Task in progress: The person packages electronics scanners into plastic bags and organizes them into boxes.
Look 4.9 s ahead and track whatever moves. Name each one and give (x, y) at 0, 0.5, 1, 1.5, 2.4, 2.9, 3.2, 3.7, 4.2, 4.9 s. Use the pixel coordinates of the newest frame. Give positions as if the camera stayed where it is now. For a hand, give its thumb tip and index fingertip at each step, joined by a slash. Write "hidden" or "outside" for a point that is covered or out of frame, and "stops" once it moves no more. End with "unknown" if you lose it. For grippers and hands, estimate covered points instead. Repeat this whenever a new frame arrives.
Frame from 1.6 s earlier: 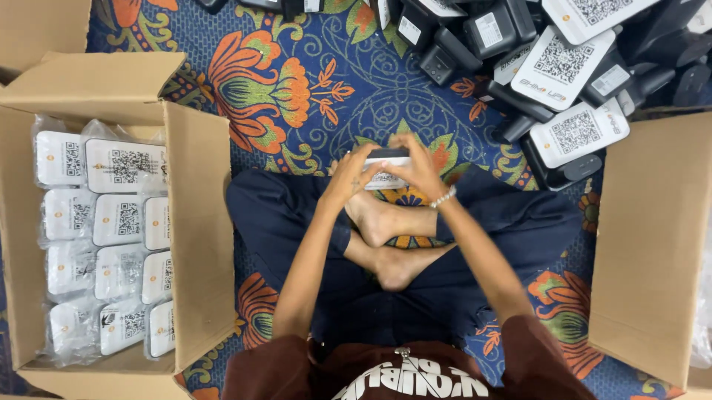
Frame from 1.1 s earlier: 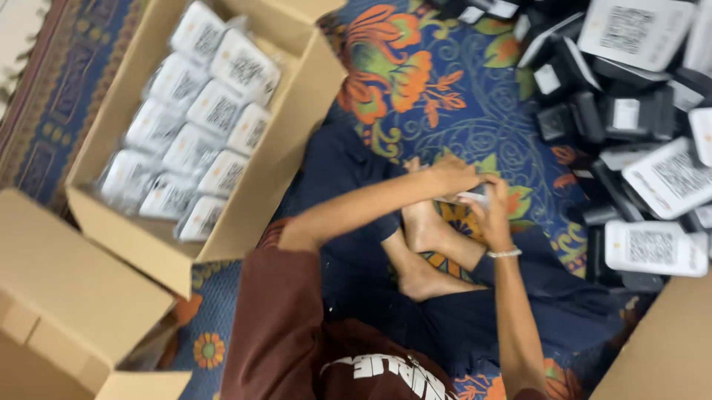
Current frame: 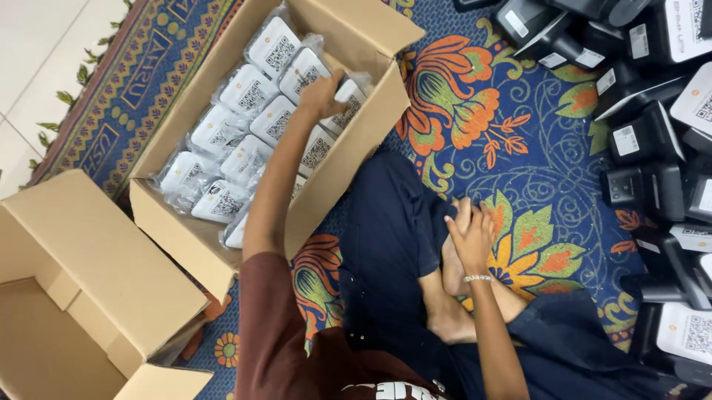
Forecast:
bagged QR scanner: (345, 107) (333, 109) (361, 140) stops
black scanner with white QR face: (690, 332) (690, 332) (690, 332) (690, 332) (711, 383) (596, 305) (573, 264) (580, 269) stops
left hand: (344, 106)/(341, 75) (336, 119)/(324, 87) (432, 128)/(443, 104) (511, 283)/(544, 281) (516, 276)/(529, 274) (506, 272)/(524, 270) (505, 277)/(523, 277) (519, 282)/(531, 283) (509, 278)/(520, 282) (506, 282)/(518, 286)
right hand: (447, 220)/(473, 203) (443, 220)/(468, 207) (459, 264)/(470, 248) (700, 373)/outside (707, 396)/outside (605, 309)/(675, 299) (565, 257)/(593, 217) (663, 342)/(707, 339) outside outside

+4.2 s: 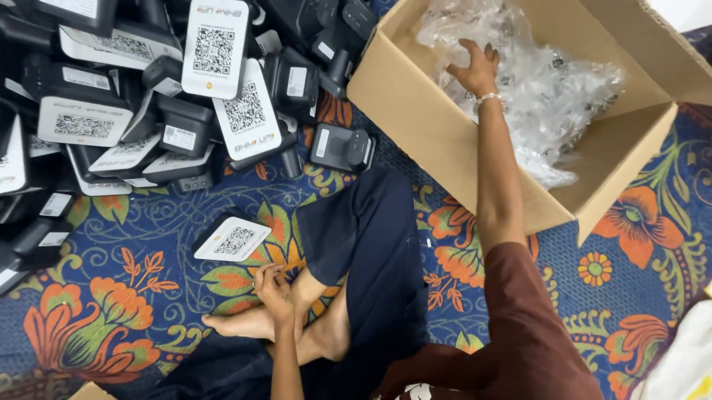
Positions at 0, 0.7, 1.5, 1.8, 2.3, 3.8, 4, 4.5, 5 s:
clear plastic bag: (467, 39) (441, 34) (288, 261) (268, 284) (266, 332) (274, 304) (276, 303) (266, 304) (245, 324)
left hand: (276, 275)/(279, 267) (279, 279)/(283, 269) (241, 301)/(235, 292) (232, 319)/(232, 311) (276, 339)/(275, 335) (237, 345)/(226, 340) (239, 343)/(227, 337) (225, 345)/(222, 340) (187, 341)/(151, 346)
right hand: (452, 61)/(467, 36) (463, 51)/(475, 40) (332, 222)/(334, 198) (327, 236)/(326, 220) (242, 286)/(228, 291) (289, 231)/(292, 233) (292, 228)/(292, 229) (291, 240)/(294, 236) (253, 256)/(255, 255)

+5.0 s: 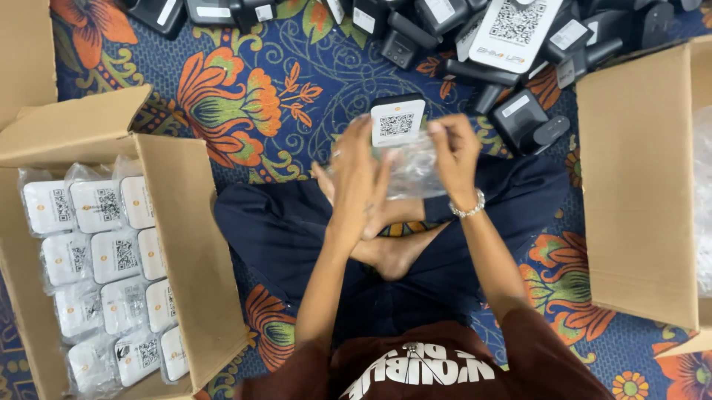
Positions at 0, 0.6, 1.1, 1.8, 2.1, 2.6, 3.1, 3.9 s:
clear plastic bag: (409, 169) (371, 172) (370, 176) (359, 213) (292, 233) (339, 197) (381, 177) (364, 155)
left hand: (389, 138)/(365, 119) (321, 125)/(328, 127) (325, 147)/(333, 143) (308, 165)/(312, 162) (337, 163)/(322, 165) (379, 176)/(367, 146) (310, 156)/(308, 156) (298, 154)/(294, 141)
right hand: (434, 126)/(435, 128) (439, 159)/(428, 148) (415, 157)/(424, 122) (423, 194)/(442, 173) (421, 201)/(430, 182) (336, 196)/(341, 142) (439, 122)/(439, 115) (439, 124)/(447, 118)

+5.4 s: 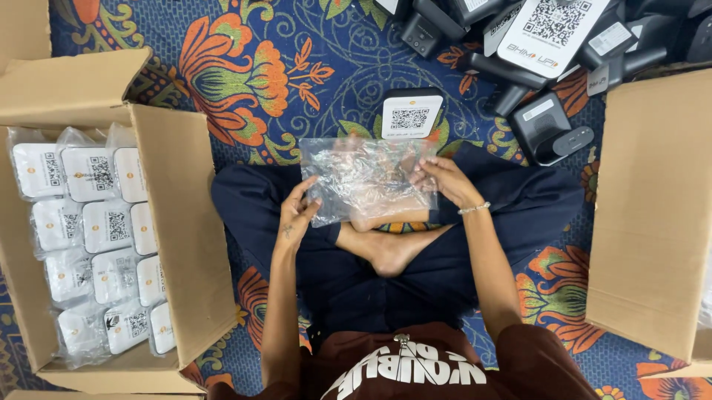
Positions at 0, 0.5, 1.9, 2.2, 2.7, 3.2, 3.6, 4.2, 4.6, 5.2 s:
black scanner with white QR face: (412, 116) (412, 116) (412, 116) (412, 116) (413, 139) (397, 159) (382, 138) (385, 157) (366, 150) (370, 125)
clear plastic bag: (368, 179) (350, 158) (208, 96) (238, 72) (228, 100) (280, 121) (274, 140) (318, 130) (341, 141) (379, 140)
left hand: (322, 202)/(317, 182) (285, 184)/(275, 164) (311, 105)/(299, 82) (299, 84)/(288, 59) (302, 110)/(281, 46) (316, 137)/(314, 76) (342, 171)/(339, 103) (367, 181)/(373, 117) (413, 217)/(427, 154) (421, 199)/(436, 161)
right hand: (422, 160)/(417, 171) (430, 139)/(428, 137) (332, 101)/(303, 71) (351, 86)/(346, 38) (420, 128)/(438, 121) (420, 124)/(400, 128) (400, 125)/(384, 127) (415, 147)/(420, 134) (418, 160)/(420, 139) (391, 156)/(388, 135)

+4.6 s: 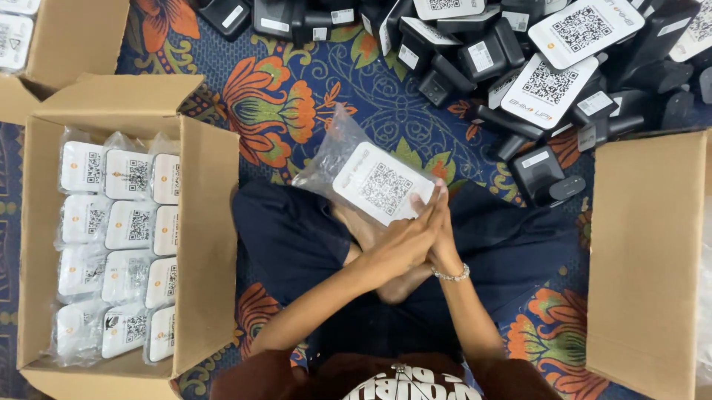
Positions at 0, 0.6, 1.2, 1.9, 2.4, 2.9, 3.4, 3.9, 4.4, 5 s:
black scanner with white QR face: (384, 184) (387, 165) (386, 149) (389, 146) (395, 148) (395, 156) (391, 144) (369, 160) (362, 167) (356, 182)
clear plastic bag: (362, 176) (392, 178) (391, 167) (388, 148) (395, 148) (394, 157) (387, 148) (362, 156) (358, 167) (350, 186)
left hand: (425, 248)/(439, 190) (431, 233)/(446, 199) (387, 224)/(391, 208) (347, 152)/(344, 152) (366, 158)/(362, 158) (369, 169)/(392, 133) (364, 188)/(372, 163) (385, 207)/(393, 191) (370, 166)/(360, 141) (354, 180)/(353, 156)
right hand: (429, 198)/(431, 180) (403, 195)/(402, 176) (423, 213)/(432, 170) (437, 155)/(435, 144) (423, 153)/(435, 151) (418, 160)/(413, 142) (398, 153)/(427, 122) (371, 158)/(367, 125) (368, 169)/(371, 146) (371, 179)/(377, 167)

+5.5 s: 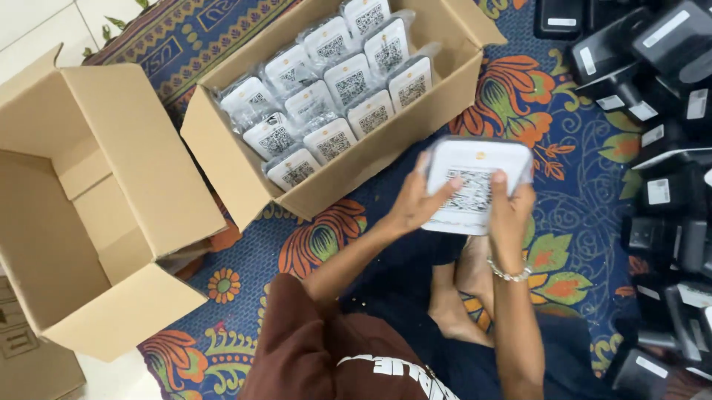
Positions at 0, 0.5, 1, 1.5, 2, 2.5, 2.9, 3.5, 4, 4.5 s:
black scanner with white QR face: (476, 186) (253, 103) (203, 65) (201, 55) (209, 67) (230, 57) (226, 113) hidden hidden hidden
clear plastic bag: (476, 183) (253, 103) (203, 65) (201, 54) (209, 67) (232, 56) (227, 112) hidden hidden hidden
black scanner with white QR face: (654, 239) (654, 239) (654, 239) (654, 239) (654, 239) (654, 239) (654, 239) (585, 228) (513, 229) (507, 224)
left hand: (459, 182)/(447, 149) (249, 109)/(265, 117) (199, 86)/(183, 80) (215, 91)/(196, 84) (224, 97)/(196, 84) (262, 85)/(244, 64) (495, 167)/(514, 149) (584, 242)/(587, 241) (538, 212)/(547, 198) (524, 222)/(544, 211)
right hand: (497, 174)/(493, 172) (291, 118)/(301, 115) (240, 93)/(258, 96) (237, 82)/(255, 87) (242, 89)/(253, 92) (466, 157)/(470, 146) (462, 264)/(494, 263) (454, 242)/(500, 256) (454, 241)/(499, 250) (527, 317)/(532, 312)

